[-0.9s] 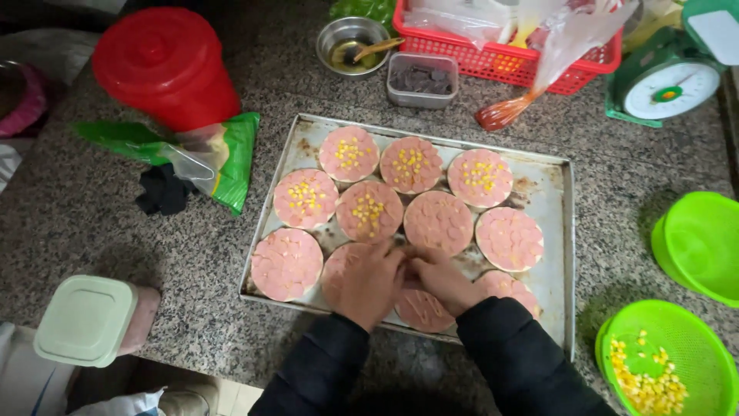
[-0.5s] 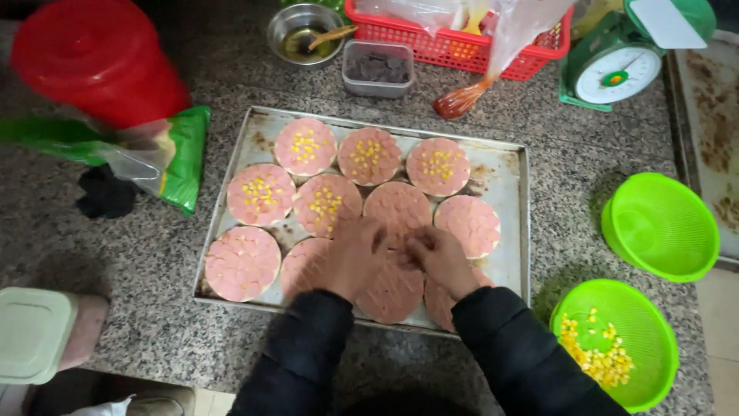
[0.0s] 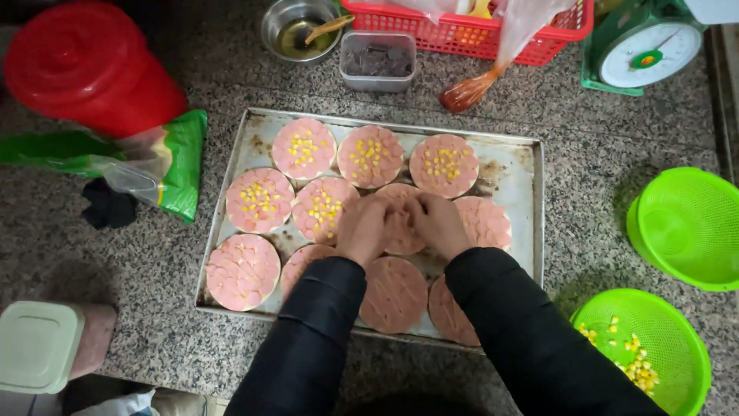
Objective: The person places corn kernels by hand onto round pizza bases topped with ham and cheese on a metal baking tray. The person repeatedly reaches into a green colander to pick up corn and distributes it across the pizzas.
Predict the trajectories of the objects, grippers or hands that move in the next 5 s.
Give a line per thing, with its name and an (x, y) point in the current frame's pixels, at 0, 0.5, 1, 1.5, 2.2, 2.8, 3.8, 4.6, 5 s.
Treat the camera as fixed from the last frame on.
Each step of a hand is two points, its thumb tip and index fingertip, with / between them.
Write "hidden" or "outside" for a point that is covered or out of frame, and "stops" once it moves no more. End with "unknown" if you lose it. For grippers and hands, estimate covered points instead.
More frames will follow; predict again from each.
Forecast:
handful of yellow corn kernels: hidden hidden hidden hidden (637, 351) (465, 280) (420, 211) (434, 225) (429, 241)
left hand: (396, 216)/(397, 214) (399, 230)/(402, 221) (558, 343)/(541, 305) (560, 331)/(545, 327) (580, 336)/(559, 314) (464, 278)/(457, 266) (395, 202)/(401, 197) (401, 222)/(398, 219) (403, 223)/(404, 220)
right hand: (408, 199)/(410, 209) (485, 217)/(475, 223) (642, 344)/(634, 347) (551, 332)/(558, 331) (632, 322)/(621, 337) (461, 247)/(449, 263) (413, 198)/(415, 204) (420, 210)/(422, 216) (423, 219)/(418, 223)

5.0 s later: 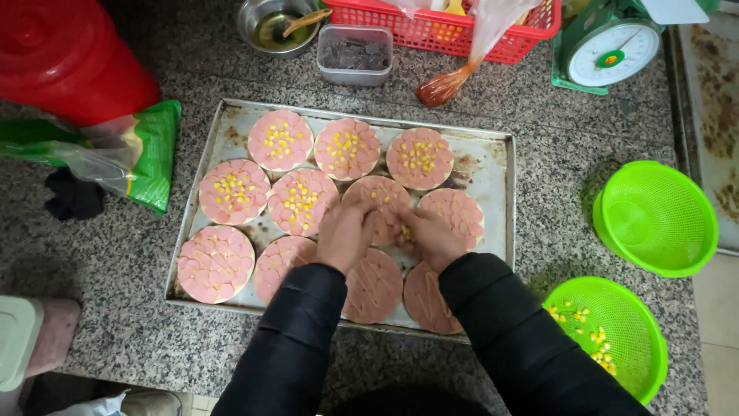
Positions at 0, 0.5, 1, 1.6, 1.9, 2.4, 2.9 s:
left hand: (377, 214)/(379, 211) (388, 221)/(391, 216) (388, 219)/(393, 214) (364, 200)/(366, 195) (378, 202)/(379, 199) (397, 214)/(397, 207) (381, 213)/(392, 212)
right hand: (398, 211)/(394, 216) (388, 201)/(382, 214) (387, 201)/(380, 214) (404, 212)/(398, 204) (408, 204)/(406, 210) (396, 208)/(393, 204) (389, 203)/(383, 215)

